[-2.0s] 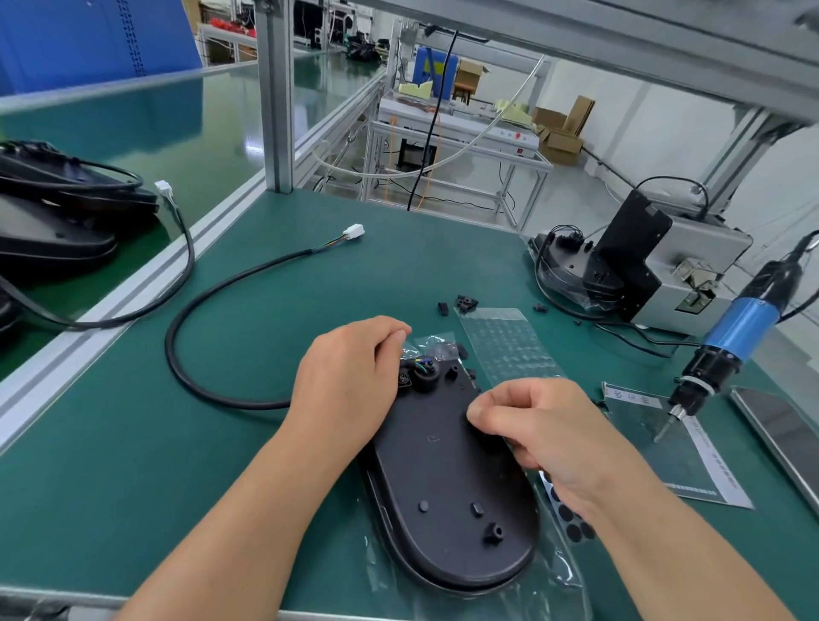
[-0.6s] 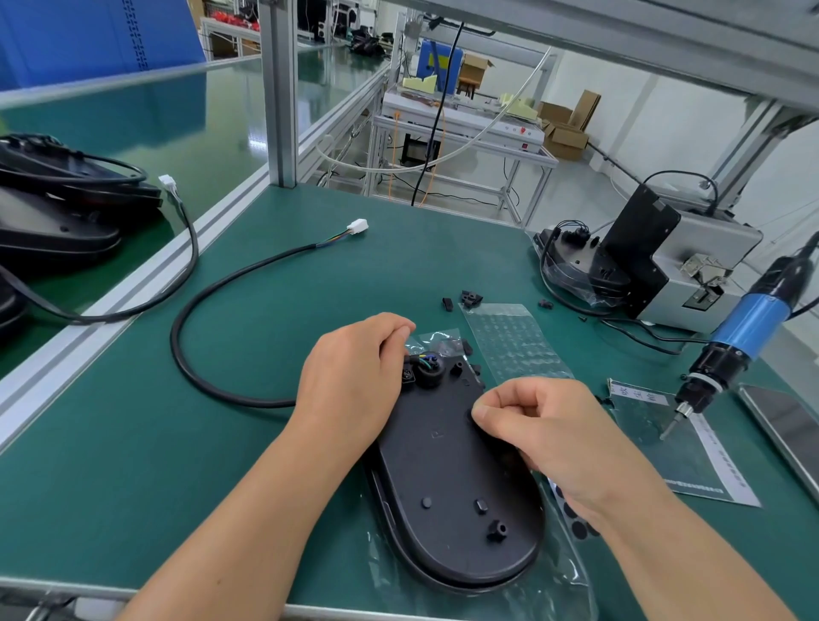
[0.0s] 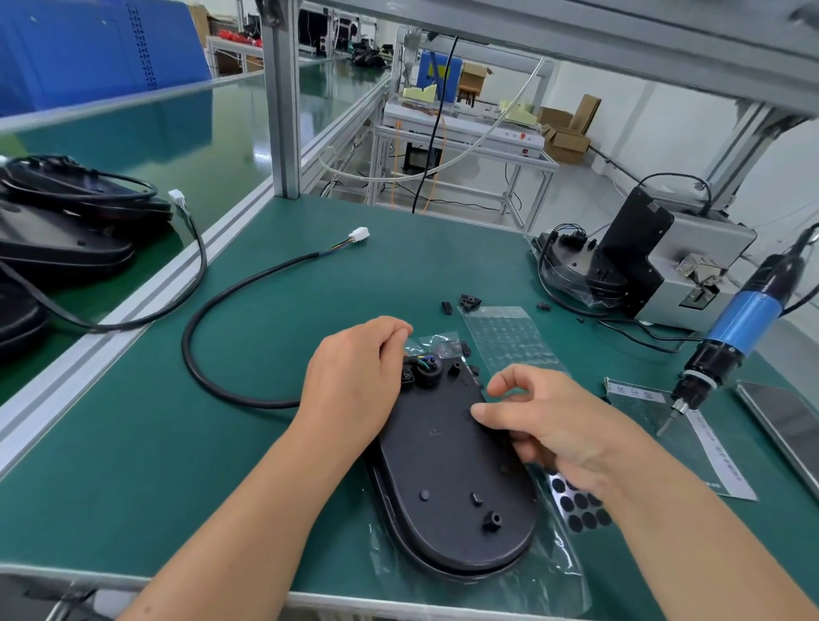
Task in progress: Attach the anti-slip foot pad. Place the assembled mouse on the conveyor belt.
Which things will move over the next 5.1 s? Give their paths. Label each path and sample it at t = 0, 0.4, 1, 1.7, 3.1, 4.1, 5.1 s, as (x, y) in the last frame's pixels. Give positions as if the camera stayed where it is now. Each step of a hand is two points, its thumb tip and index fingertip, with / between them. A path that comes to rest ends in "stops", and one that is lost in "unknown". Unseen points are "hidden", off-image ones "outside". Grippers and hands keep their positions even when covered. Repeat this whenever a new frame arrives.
black oval mouse housing with cable: (448, 467) (441, 462) (477, 491) (446, 467) outside outside outside
left hand: (395, 325)/(407, 326) (227, 309)/(183, 298) (458, 398)/(457, 384) (376, 379)/(340, 376) outside (198, 228)/(216, 214) (596, 258)/(565, 266)
right hand: (463, 406)/(484, 395) (486, 398)/(502, 409) (515, 307)/(477, 345) (485, 415)/(473, 382) (235, 300)/(215, 303) (399, 289)/(381, 284) (653, 304)/(645, 292)

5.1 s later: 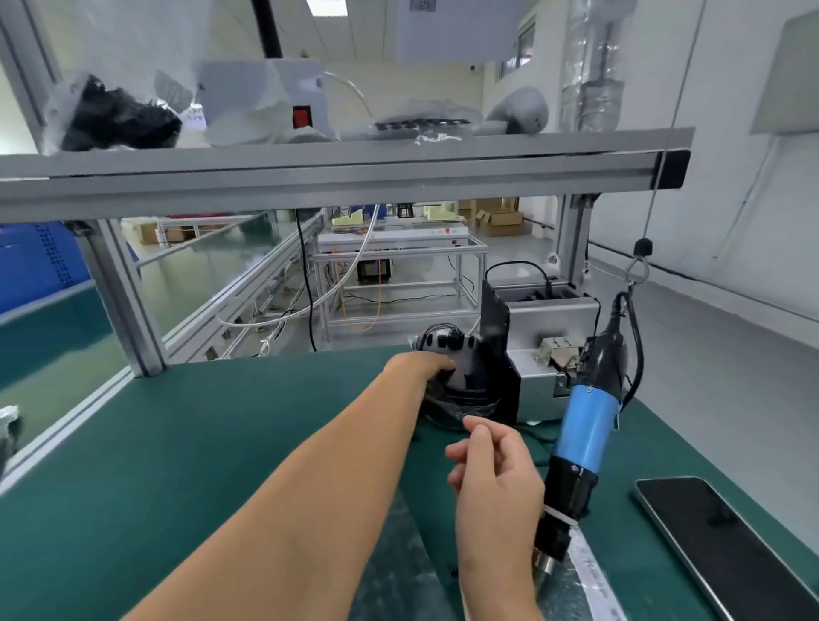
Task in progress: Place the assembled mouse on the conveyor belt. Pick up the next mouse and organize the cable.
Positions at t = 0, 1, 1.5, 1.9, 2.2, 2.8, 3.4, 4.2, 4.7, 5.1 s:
black oval mouse housing with cable: (458, 378) (179, 576) outside outside outside outside outside outside stops
small black cable clamp: (213, 518) (213, 518) (213, 518) (213, 518) (213, 518) (213, 518) (227, 499) outside outside outside
left hand: (461, 364)/(442, 375) (73, 576)/(148, 584) outside outside/(36, 375) outside unknown
right hand: (480, 428)/(460, 421) (348, 422)/(312, 414) unknown

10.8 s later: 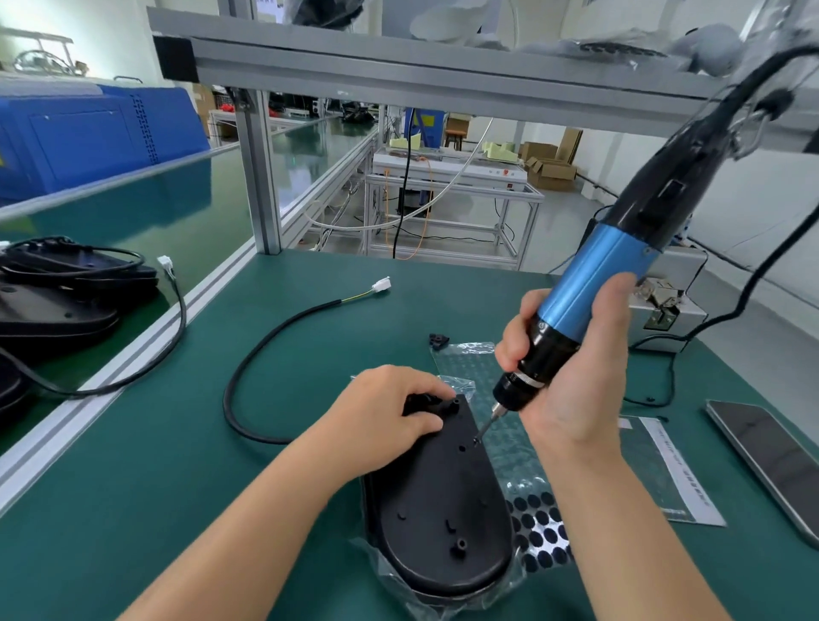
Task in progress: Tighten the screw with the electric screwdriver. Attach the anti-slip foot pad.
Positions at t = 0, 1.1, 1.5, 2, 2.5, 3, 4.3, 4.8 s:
black oval mouse housing with cable: (435, 497) (439, 498) (439, 490) (438, 493) (437, 492) (438, 491) (378, 487) (380, 472)
blue and black electric screwdriver: (595, 282) hidden hidden hidden (455, 263) (427, 260) (688, 334) (695, 344)
left hand: (440, 415)/(457, 391) (409, 391)/(408, 399) (411, 392)/(408, 401) (411, 393)/(403, 405) (413, 393)/(401, 409) (412, 392)/(402, 407) (380, 412)/(387, 390) (594, 519)/(535, 457)

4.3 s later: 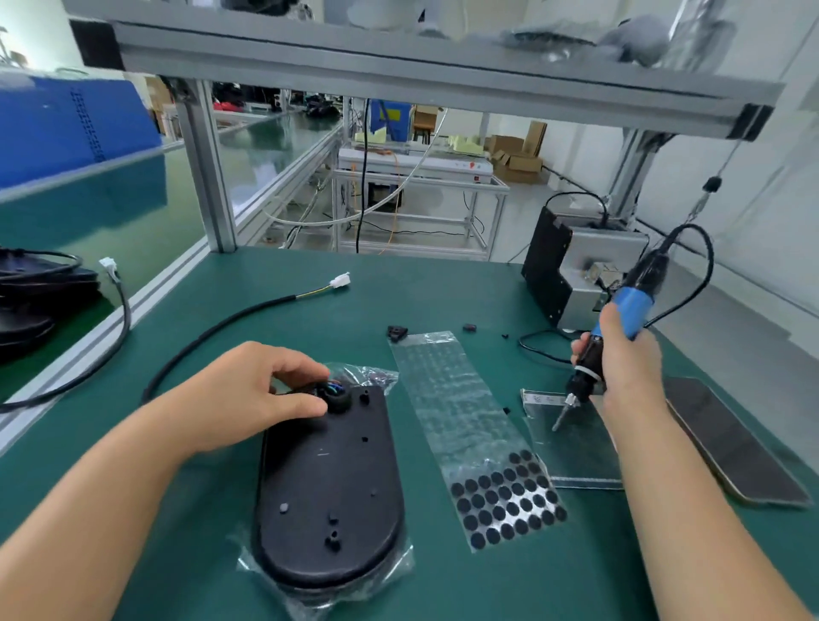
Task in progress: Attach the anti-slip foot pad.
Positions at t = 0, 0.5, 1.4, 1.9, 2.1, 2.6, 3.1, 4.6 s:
left hand: (329, 405)/(337, 383) (541, 495)/(489, 440) (526, 481)/(487, 440) (526, 483)/(485, 442) (525, 483)/(484, 442) (527, 486)/(484, 443) (526, 484)/(487, 437) (524, 490)/(481, 449)
right hand: (607, 304)/(599, 330) (518, 444)/(497, 434) (512, 458)/(507, 447) (515, 457)/(515, 450) (519, 462)/(509, 451) (517, 460)/(514, 453) (519, 458)/(512, 453) (526, 439)/(521, 446)

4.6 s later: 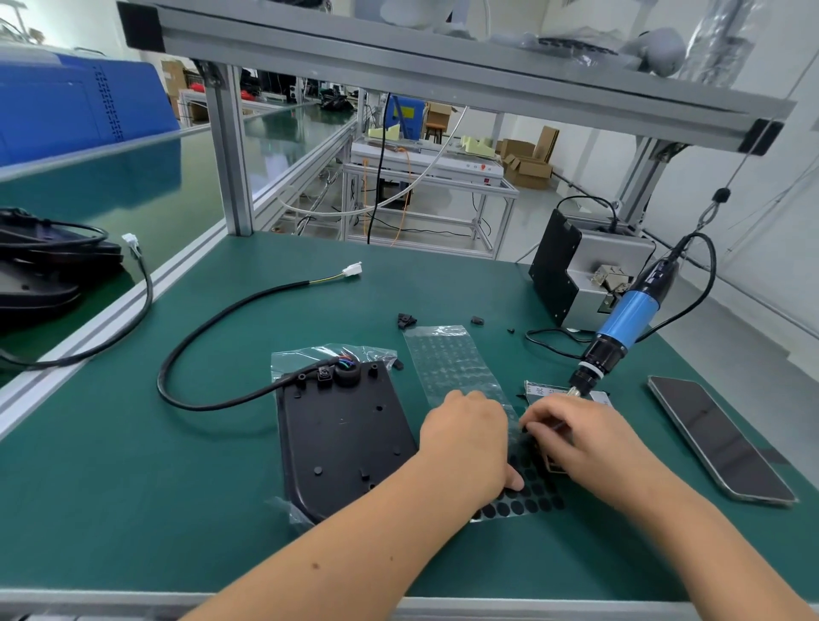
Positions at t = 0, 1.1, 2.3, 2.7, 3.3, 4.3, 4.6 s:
black oval mouse housing with cable: (346, 438) (354, 453) (355, 455) (356, 456) (358, 456) (324, 440) (356, 449)
small round black foot pad: (525, 428) (378, 406) (374, 406) (374, 401) hidden hidden hidden
left hand: (523, 470)/(484, 432) (325, 339)/(339, 348) (326, 343)/(335, 361) (324, 341)/(324, 368) (325, 340)/(322, 368) (259, 261)/(274, 273) (334, 342)/(364, 321)
right hand: (528, 425)/(522, 430) (381, 394)/(380, 407) (376, 404)/(373, 406) (378, 397)/(375, 406) (375, 403)/(386, 388) (407, 325)/(397, 349) (400, 287)/(389, 317)

